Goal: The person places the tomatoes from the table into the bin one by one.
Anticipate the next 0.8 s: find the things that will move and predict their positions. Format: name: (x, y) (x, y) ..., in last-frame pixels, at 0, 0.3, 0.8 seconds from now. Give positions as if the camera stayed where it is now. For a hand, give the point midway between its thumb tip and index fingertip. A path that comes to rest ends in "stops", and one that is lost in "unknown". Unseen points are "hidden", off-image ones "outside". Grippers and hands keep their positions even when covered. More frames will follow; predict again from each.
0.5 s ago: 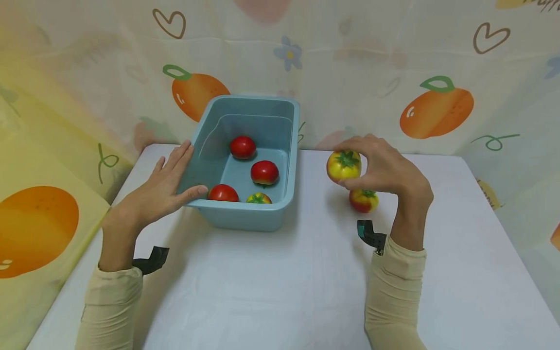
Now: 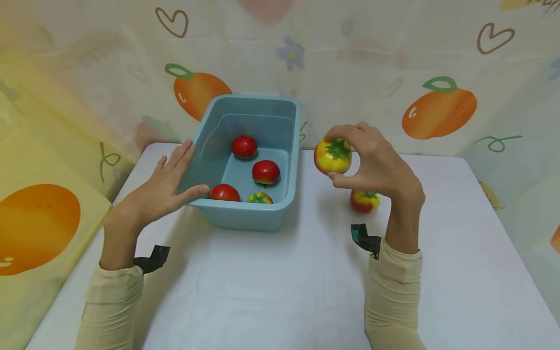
yellow-red tomato with green stem: (333, 157) (293, 139) (233, 159)
right hand: (322, 158) (288, 147) (273, 149)

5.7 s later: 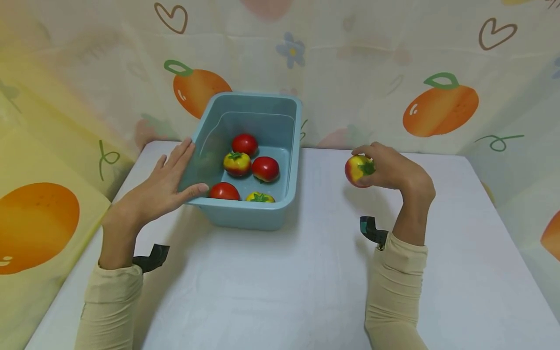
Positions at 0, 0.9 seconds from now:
yellow-red tomato with green stem: (360, 170) (330, 125)
right hand: (349, 170) (323, 125)

